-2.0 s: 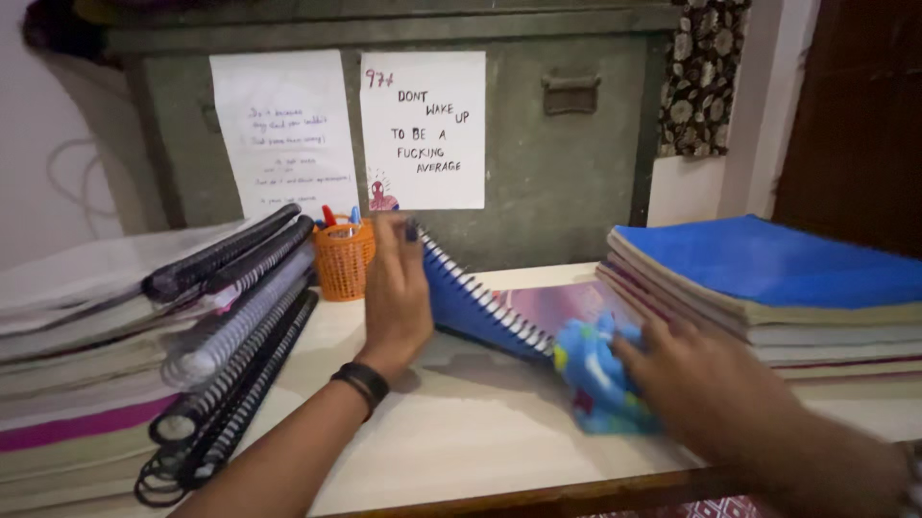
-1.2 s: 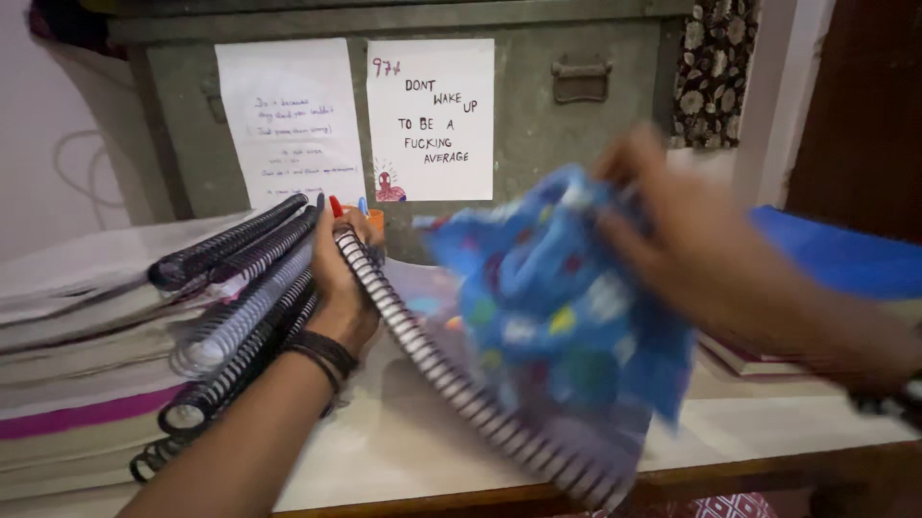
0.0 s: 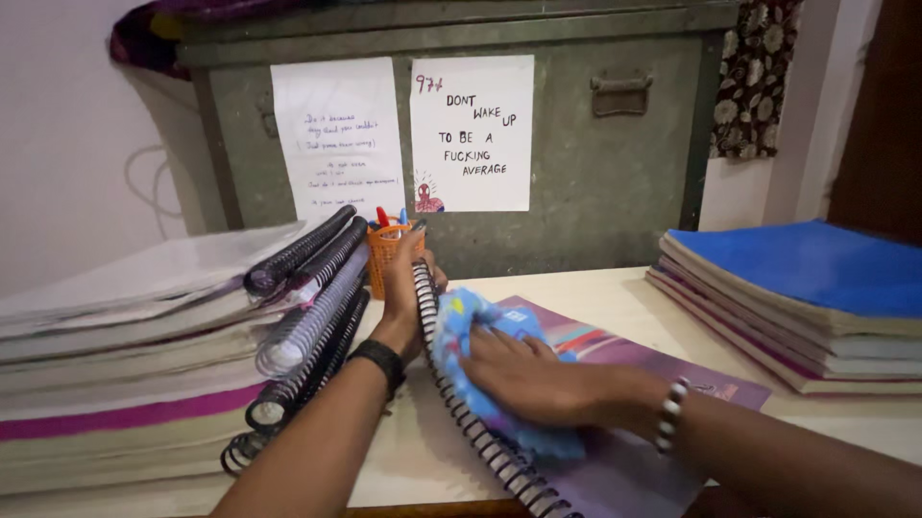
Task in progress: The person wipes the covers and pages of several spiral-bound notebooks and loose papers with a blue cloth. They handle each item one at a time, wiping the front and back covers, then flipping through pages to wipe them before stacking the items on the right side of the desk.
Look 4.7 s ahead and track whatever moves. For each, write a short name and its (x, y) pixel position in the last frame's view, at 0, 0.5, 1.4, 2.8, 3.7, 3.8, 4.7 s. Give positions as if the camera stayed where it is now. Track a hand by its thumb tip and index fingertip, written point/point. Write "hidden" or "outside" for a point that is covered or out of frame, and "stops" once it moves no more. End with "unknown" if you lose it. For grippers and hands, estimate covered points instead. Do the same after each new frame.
blue patterned cloth: (490, 367) (509, 429) (556, 339) (530, 437) (503, 370) (539, 351) (537, 429)
purple spiral notebook with blue back cover: (583, 403) (587, 391) (585, 410) (593, 385) (583, 405) (585, 413) (615, 391)
left hand: (417, 233)/(426, 249) (421, 253)/(434, 271) (436, 252)/(463, 280) (430, 274)/(449, 285) (413, 234)/(450, 243) (434, 232)/(449, 239) (513, 324)/(514, 324)
right hand: (469, 380)/(455, 353) (558, 514)/(489, 460) (546, 376)/(517, 361) outside/(567, 472) (523, 409)/(485, 376) (549, 385)/(517, 363) (607, 513)/(530, 421)

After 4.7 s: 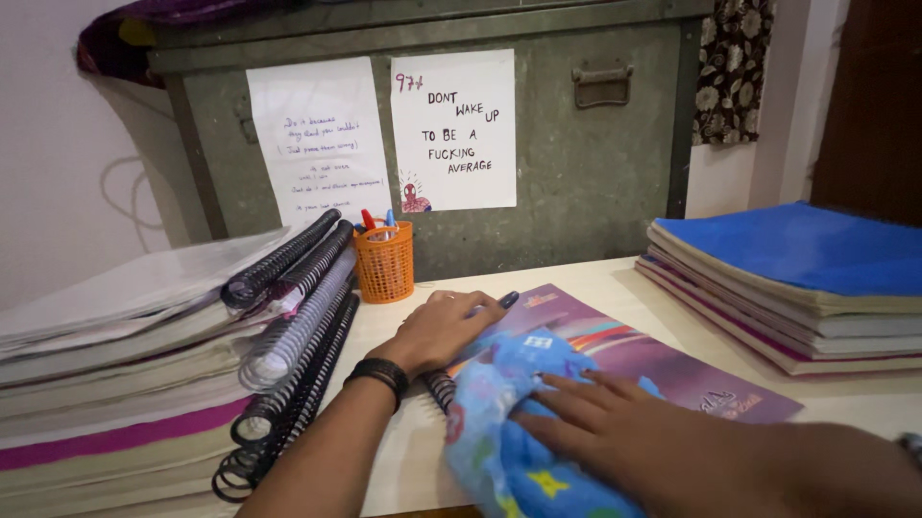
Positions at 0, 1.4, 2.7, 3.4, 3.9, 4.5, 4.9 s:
blue patterned cloth: (521, 417) (652, 311) (646, 368) (663, 294) (573, 351) (588, 301) (581, 304)
purple spiral notebook with blue back cover: (598, 377) (582, 335) (539, 286) (563, 326) (569, 369) (576, 369) (570, 373)
left hand: (496, 316)/(498, 317) (592, 322)/(586, 279) (476, 229)/(467, 237) (481, 236)/(485, 283) (445, 218)/(464, 283) (489, 288)/(496, 266) (478, 318)/(479, 301)
right hand: (591, 495)/(514, 410) (647, 289)/(623, 313) (682, 360)/(644, 317) (685, 258)/(673, 248) (595, 388)/(578, 351) (591, 322)/(597, 285) (598, 333)/(593, 287)

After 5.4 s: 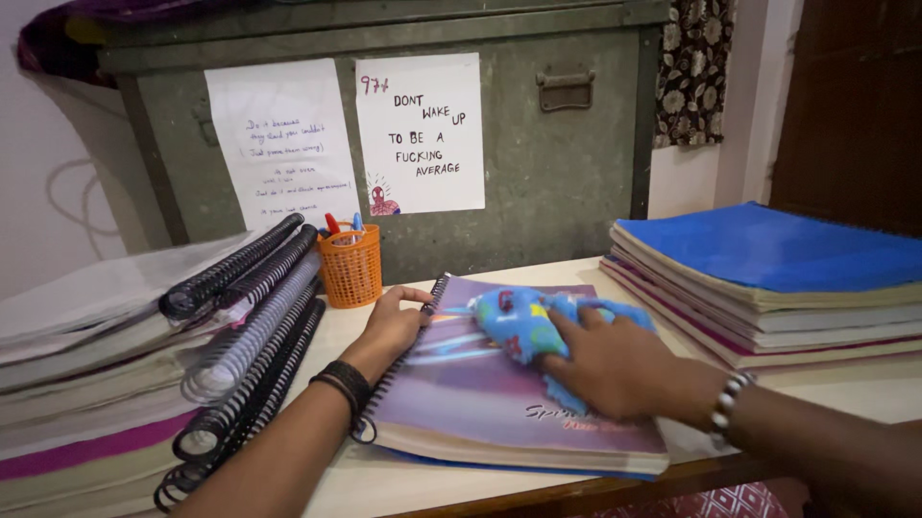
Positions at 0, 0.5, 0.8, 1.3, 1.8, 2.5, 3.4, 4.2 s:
blue patterned cloth: (545, 328) (520, 387) (467, 421) (428, 384) (538, 291) (481, 304) (475, 295) (474, 346)
left hand: (426, 318)/(426, 304) (427, 317)/(427, 307) (428, 317)/(428, 306) (438, 310)/(425, 310) (435, 298)/(429, 305) (413, 262)/(430, 310) (400, 254)/(400, 303) (418, 288)/(403, 295)
right hand: (553, 379)/(545, 362) (543, 451)/(538, 373) (508, 474)/(477, 414) (458, 403)/(419, 355) (534, 306)/(555, 286) (447, 308)/(453, 281) (452, 302)/(455, 273) (461, 376)/(440, 337)

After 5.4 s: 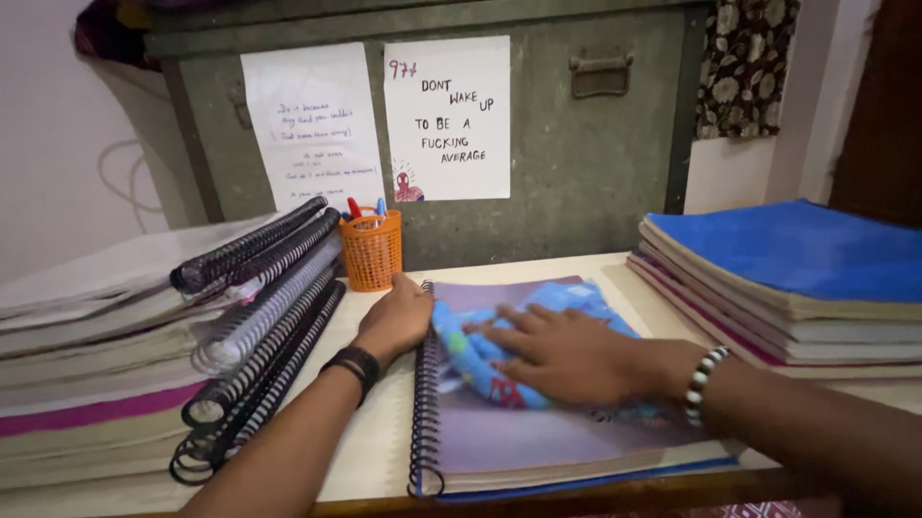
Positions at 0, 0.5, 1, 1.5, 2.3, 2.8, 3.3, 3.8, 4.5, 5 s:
blue patterned cloth: (519, 342) (596, 335) (504, 329) (461, 398) (499, 332) (480, 400) (602, 342) (606, 333) (613, 354) (530, 351)
purple spiral notebook with blue back cover: (555, 386) (563, 375) (550, 376) (560, 360) (545, 377) (554, 369) (548, 389) (539, 387) (528, 369) (556, 336)
left hand: (426, 297)/(408, 292) (455, 293)/(422, 283) (437, 269)/(435, 299) (442, 280)/(432, 292) (426, 281)/(424, 267) (426, 295)/(405, 301) (464, 318)/(444, 303) (440, 304)/(415, 299) (463, 332)/(417, 307) (472, 325)/(486, 322)
right hand: (514, 387)/(481, 361) (594, 333)/(568, 307) (458, 344)/(459, 299) (461, 476)/(401, 428) (463, 343)/(462, 303) (441, 461)/(412, 366) (586, 352)/(564, 310) (589, 353)/(567, 309) (596, 359)/(601, 317) (542, 395)/(494, 339)

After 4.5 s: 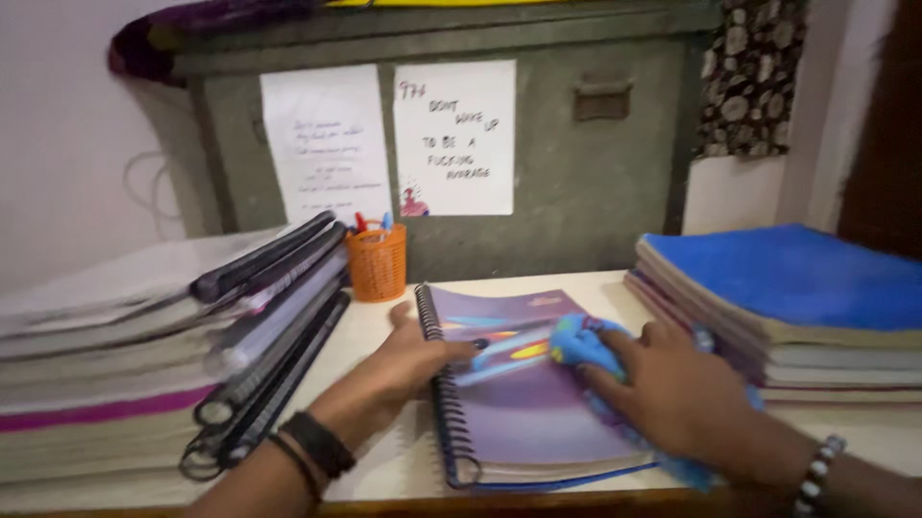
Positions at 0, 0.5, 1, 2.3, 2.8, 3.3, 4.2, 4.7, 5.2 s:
blue patterned cloth: (612, 371) (533, 364) (622, 324) outside outside outside (879, 299) outside outside
purple spiral notebook with blue back cover: (530, 381) (558, 351) (552, 191) (853, 288) (892, 155) (856, 98) (780, 259) (760, 277) (788, 276)
left hand: (469, 342)/(426, 316) (478, 335)/(491, 333) (508, 208)/(493, 160) (662, 267)/(666, 258) (719, 150)/(683, 151) (660, 102)/(654, 128) (705, 177)/(753, 199) (640, 278)/(645, 271) (598, 186)/(636, 218)
right hand: (596, 375)/(603, 335) (542, 407)/(499, 351) (643, 297)/(596, 297) outside outside outside (901, 168)/(850, 190) outside outside

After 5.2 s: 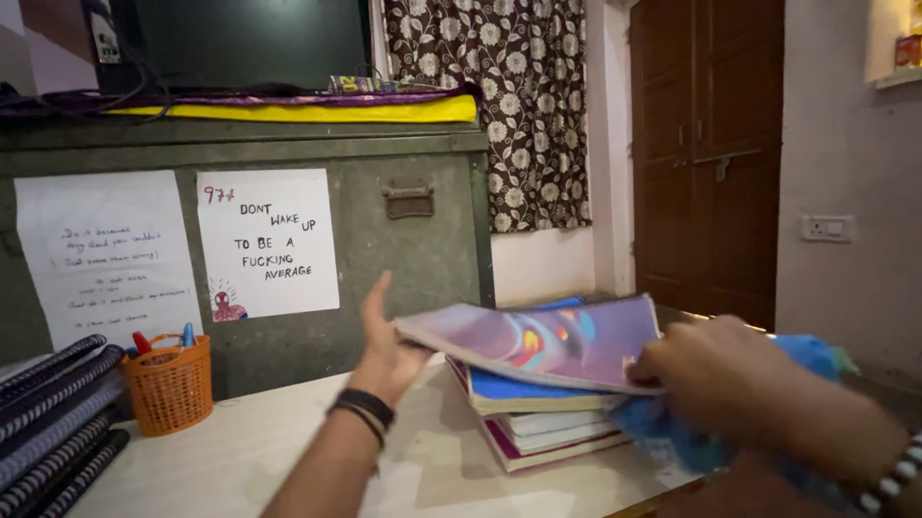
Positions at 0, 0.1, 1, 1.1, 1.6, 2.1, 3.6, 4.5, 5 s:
blue patterned cloth: (713, 410) (720, 412) (727, 404) (725, 411) (722, 416) (725, 424) (740, 433) (476, 347) (28, 382)
purple spiral notebook with blue back cover: (540, 342) (554, 344) (556, 342) (556, 345) (558, 348) (558, 346) (562, 339) (587, 354) (587, 354)
left hand: (394, 279)/(440, 300) (443, 299)/(425, 314) (491, 342)/(500, 337) (487, 340)/(494, 340) (463, 307)/(498, 318) (493, 328)/(493, 325) (514, 337)/(481, 330) (444, 326)/(442, 301) outside
right hand: (675, 391)/(651, 385) (658, 410)/(643, 397) (644, 324)/(661, 336) (656, 333)/(680, 331) (667, 326)/(695, 335) (670, 325)/(691, 321) (676, 360)/(672, 318) (429, 242)/(416, 258) (44, 330)/outside

